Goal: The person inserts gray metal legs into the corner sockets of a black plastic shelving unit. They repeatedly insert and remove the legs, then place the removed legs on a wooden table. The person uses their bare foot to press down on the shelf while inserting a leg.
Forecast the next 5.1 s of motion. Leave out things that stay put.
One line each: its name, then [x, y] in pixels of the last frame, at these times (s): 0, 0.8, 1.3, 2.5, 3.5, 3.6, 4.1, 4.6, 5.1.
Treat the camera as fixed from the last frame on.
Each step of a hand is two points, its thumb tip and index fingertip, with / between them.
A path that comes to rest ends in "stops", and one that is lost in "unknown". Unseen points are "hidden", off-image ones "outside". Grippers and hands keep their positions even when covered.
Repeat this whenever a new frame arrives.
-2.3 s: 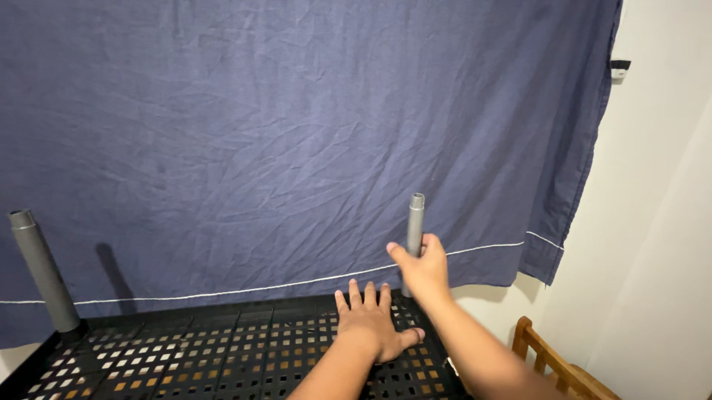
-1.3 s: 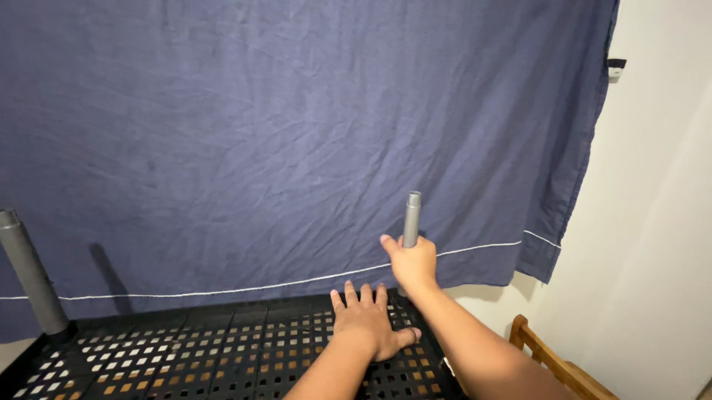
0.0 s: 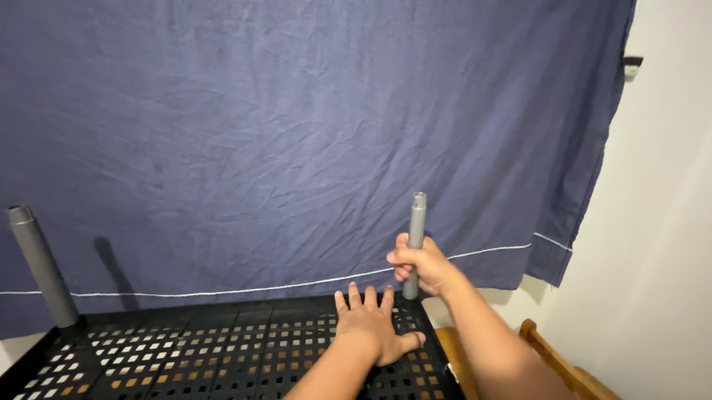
gray tube leg: [415, 246] [443, 149] [450, 247] [414, 354] outside outside outside outside outside
left hand: [425, 339]/[387, 287] [419, 332]/[383, 279] [425, 289]/[405, 287] [348, 350]/[355, 332] [408, 399]/[401, 340] [402, 396]/[404, 341] outside outside outside/[418, 376]
right hand: [392, 252]/[404, 252] [415, 174]/[433, 174] [446, 229]/[425, 248] [512, 374]/[477, 364] outside outside outside outside outside

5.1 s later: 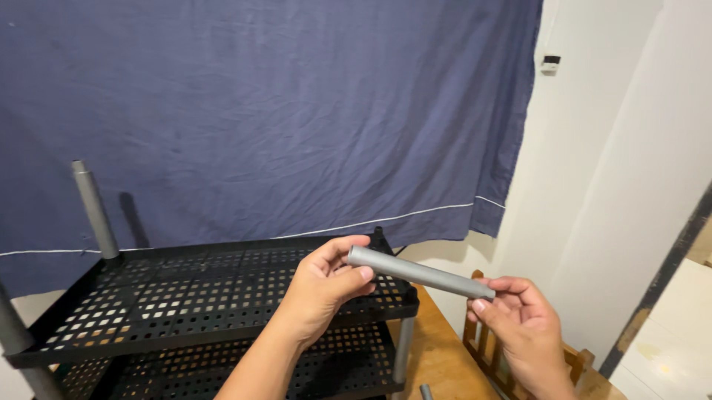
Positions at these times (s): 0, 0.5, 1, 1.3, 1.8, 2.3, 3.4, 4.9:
gray tube leg: [421, 273] [451, 293] [478, 321] [476, 331] [438, 366] [424, 382] [424, 378] hidden
left hand: [367, 269]/[369, 241] [424, 264]/[422, 245] [486, 331]/[476, 308] [482, 348]/[470, 328] [444, 386]/[437, 372] outside/[425, 392] [437, 389]/[430, 389] [176, 324]/[172, 308]
right hand: [483, 305]/[489, 287] [491, 352]/[496, 340] [483, 384]/[490, 371] [480, 389]/[484, 380] outside outside outside [297, 270]/[286, 265]

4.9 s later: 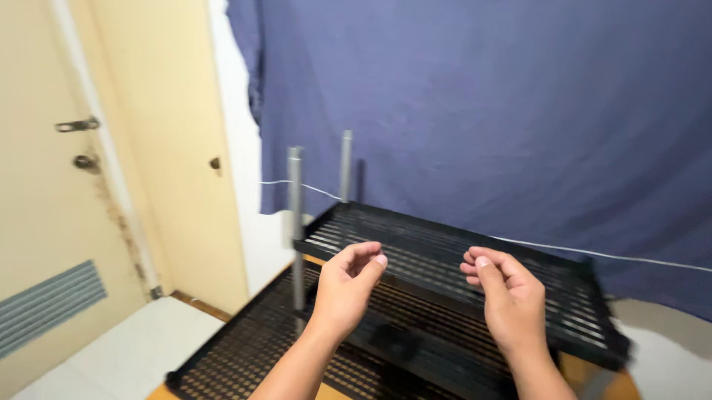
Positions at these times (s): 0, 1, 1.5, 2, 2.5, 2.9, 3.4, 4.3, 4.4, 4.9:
left hand: [382, 259]/[381, 249] [296, 242]/[282, 231] [320, 241]/[302, 227] stops
right hand: [482, 258]/[471, 251] [341, 217]/[337, 215] [288, 198]/[300, 193] [287, 197]/[297, 203] [281, 198]/[298, 195] [288, 202]/[297, 203] [282, 198]/[300, 196] [282, 193]/[294, 196] [283, 195]/[296, 194] [285, 190]/[303, 195]

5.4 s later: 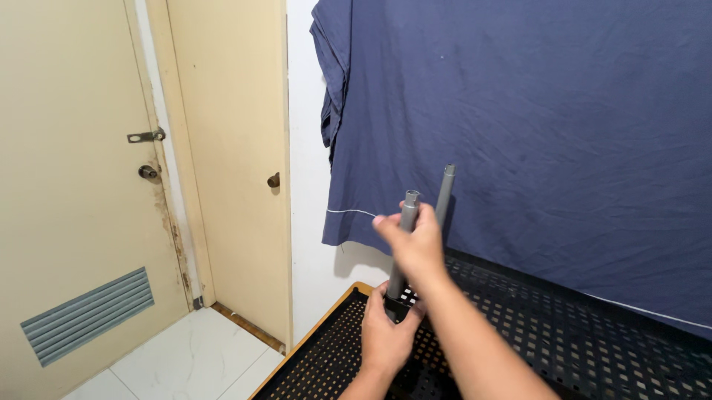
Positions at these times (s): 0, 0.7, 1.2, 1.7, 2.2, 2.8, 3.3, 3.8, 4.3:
right hand: [378, 218]/[398, 208] [369, 230]/[394, 220] [379, 226]/[392, 224] [373, 229]/[388, 231] [369, 240]/[400, 230] [375, 234]/[399, 227] [376, 233]/[389, 235] [377, 233]/[399, 236] [372, 240]/[397, 239]

